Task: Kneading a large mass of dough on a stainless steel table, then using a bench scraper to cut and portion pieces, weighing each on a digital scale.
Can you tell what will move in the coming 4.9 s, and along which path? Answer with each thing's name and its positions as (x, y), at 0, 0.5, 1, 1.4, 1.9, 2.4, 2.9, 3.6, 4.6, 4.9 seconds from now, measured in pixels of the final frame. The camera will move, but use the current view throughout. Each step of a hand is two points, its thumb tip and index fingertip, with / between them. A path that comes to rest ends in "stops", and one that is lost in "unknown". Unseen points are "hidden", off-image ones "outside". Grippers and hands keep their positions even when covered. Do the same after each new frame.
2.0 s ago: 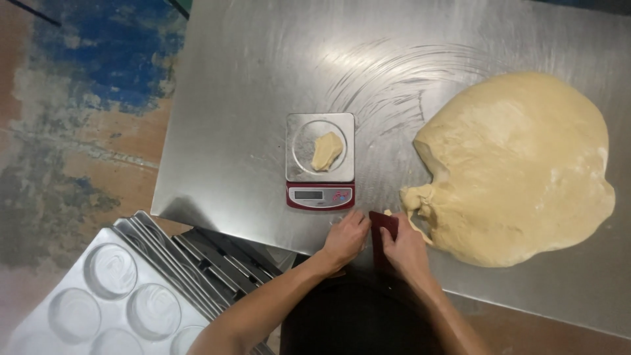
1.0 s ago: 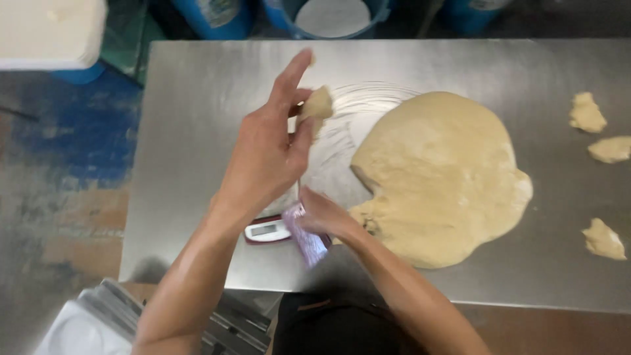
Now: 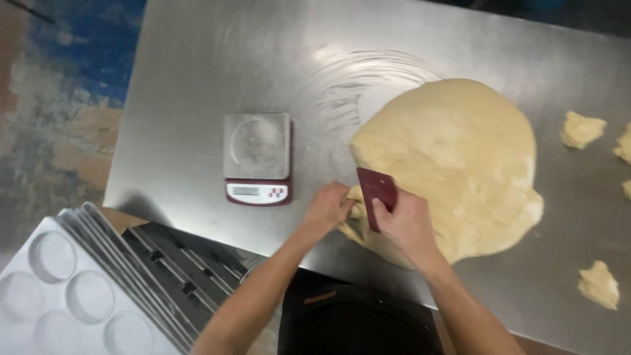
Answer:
dark red bench scraper: (377, 196) (367, 208) (399, 194) (421, 252) (384, 251) (260, 177) (337, 217) (377, 268) (318, 240) (419, 302)
small dough piece: (353, 205) (331, 211) (261, 149) (260, 149) (260, 149) (260, 149) (260, 149) (260, 149) outside (571, 206)
left hand: (353, 205)/(348, 197) (307, 220)/(304, 195) (263, 185)/(255, 144) (316, 193)/(315, 180) (348, 204)/(346, 193) (245, 168)/(239, 160) (274, 197)/(274, 189) (355, 206)/(346, 166) (478, 153)/(463, 17) (622, 316)/outside
right hand: (374, 205)/(380, 202) (358, 203)/(373, 205) (392, 191)/(402, 183) (417, 247)/(429, 246) (382, 244)/(403, 237) (269, 185)/(274, 173) (337, 211)/(336, 200) (380, 261)/(388, 251) (325, 217)/(327, 206) (431, 268)/(424, 256)

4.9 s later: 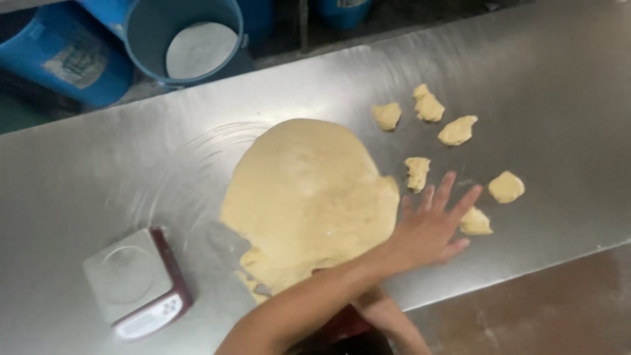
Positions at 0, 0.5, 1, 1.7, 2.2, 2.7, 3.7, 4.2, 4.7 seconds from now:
dark red bench scraper: (342, 320) (288, 249) (228, 271) (277, 269) (286, 300) (241, 266) (246, 286) (268, 291) (252, 297)
small dough piece: hidden (262, 246) (218, 300) (133, 274) (129, 270) stops
left hand: (462, 237)/(466, 179) (264, 254)/(254, 243) (214, 309)/(200, 294) (144, 277)/(89, 263) (259, 290)/(253, 277) (126, 278)/(114, 270) (174, 283)/(163, 270) (240, 298)/(235, 282) (233, 296)/(232, 292)
right hand: (335, 283)/(328, 274) (286, 251)/(289, 235) (216, 265)/(221, 247) (266, 262)/(279, 251) (279, 292)/(292, 279) (235, 262)/(247, 250) (238, 282)/(253, 270) (257, 284)/(274, 271) (243, 289)/(256, 280)

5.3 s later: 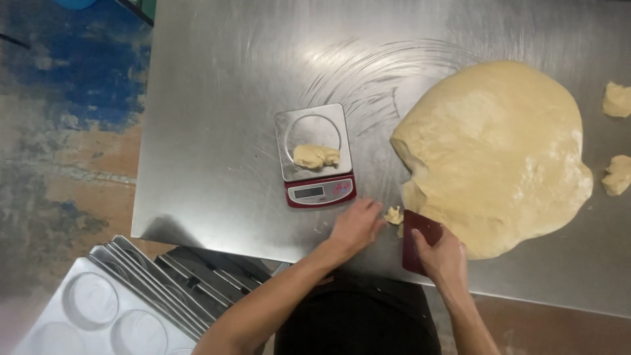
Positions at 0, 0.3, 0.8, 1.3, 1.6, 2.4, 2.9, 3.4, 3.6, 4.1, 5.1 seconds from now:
dark red bench scraper: (420, 242) (400, 238) (392, 224) (406, 232) (411, 232) (416, 216) (390, 239) (363, 187) (342, 162) (393, 251) (394, 181)
small dough piece: (315, 157) (315, 157) (315, 157) (315, 157) (315, 157) (315, 157) (315, 157) (326, 157) (323, 145) (532, 157) (603, 261)
left hand: (383, 220)/(379, 204) (382, 226)/(383, 218) (326, 171)/(317, 152) (388, 224)/(385, 215) (331, 175)/(317, 153) (371, 212)/(369, 201) (367, 231)/(370, 224) (329, 172)/(320, 140) (318, 144)/(316, 135) (526, 188)/(540, 126) (402, 220)/(395, 212)
right hand: (415, 230)/(428, 226) (396, 228)/(407, 223) (388, 215)/(403, 210) (403, 223)/(414, 220) (405, 220)/(418, 214) (412, 205)/(426, 199) (387, 229)/(399, 224) (361, 191)/(373, 182) (344, 174)/(352, 163) (384, 202)/(387, 173) (402, 179)/(401, 167)

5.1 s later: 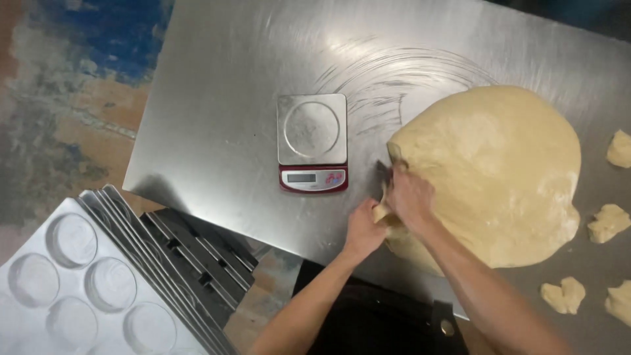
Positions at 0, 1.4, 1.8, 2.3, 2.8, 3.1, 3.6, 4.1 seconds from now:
dark red bench scraper: (385, 182) (434, 246) (395, 234) (376, 203) (421, 250) (375, 215) (398, 228) (424, 244)
small dough piece: (381, 211) (313, 131) stops
left hand: (384, 222)/(379, 212) (400, 230)/(395, 216) (375, 218)/(372, 215) (326, 146)/(315, 111) (389, 220)/(383, 214) (364, 219)/(359, 221) (323, 124)/(319, 85) (399, 226)/(401, 218)
right hand: (393, 182)/(395, 171) (430, 241)/(443, 238) (389, 233)/(401, 224) (375, 204)/(386, 200) (415, 244)/(427, 241) (374, 218)/(384, 213) (393, 222)/(408, 217) (417, 237)/(432, 231)

